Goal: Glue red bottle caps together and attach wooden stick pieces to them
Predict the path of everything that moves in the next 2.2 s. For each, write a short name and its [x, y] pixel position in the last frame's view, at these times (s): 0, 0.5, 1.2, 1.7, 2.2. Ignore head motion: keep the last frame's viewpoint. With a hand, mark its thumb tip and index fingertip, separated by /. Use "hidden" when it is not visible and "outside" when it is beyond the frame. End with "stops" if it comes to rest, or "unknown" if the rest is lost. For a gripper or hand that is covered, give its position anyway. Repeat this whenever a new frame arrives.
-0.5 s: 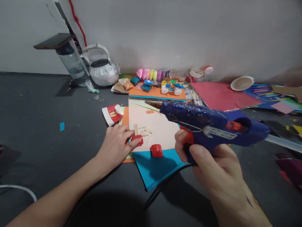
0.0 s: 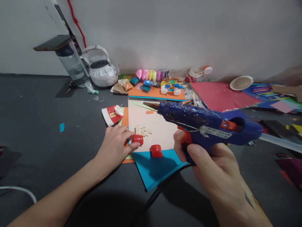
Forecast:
blue hot glue gun: [204, 125] [200, 125] [200, 122] [206, 129] [192, 141]
red bottle cap piece: [156, 151] [156, 151] [156, 151] [141, 138] [123, 124]
left hand: [139, 143]/[135, 138] [137, 142]/[131, 139] [153, 156]/[150, 140] [139, 141]/[142, 131] [121, 129]/[122, 115]
right hand: [186, 142]/[175, 142] [180, 141]/[172, 141] [183, 140]/[173, 144] [182, 144]/[176, 144] [170, 156]/[170, 154]

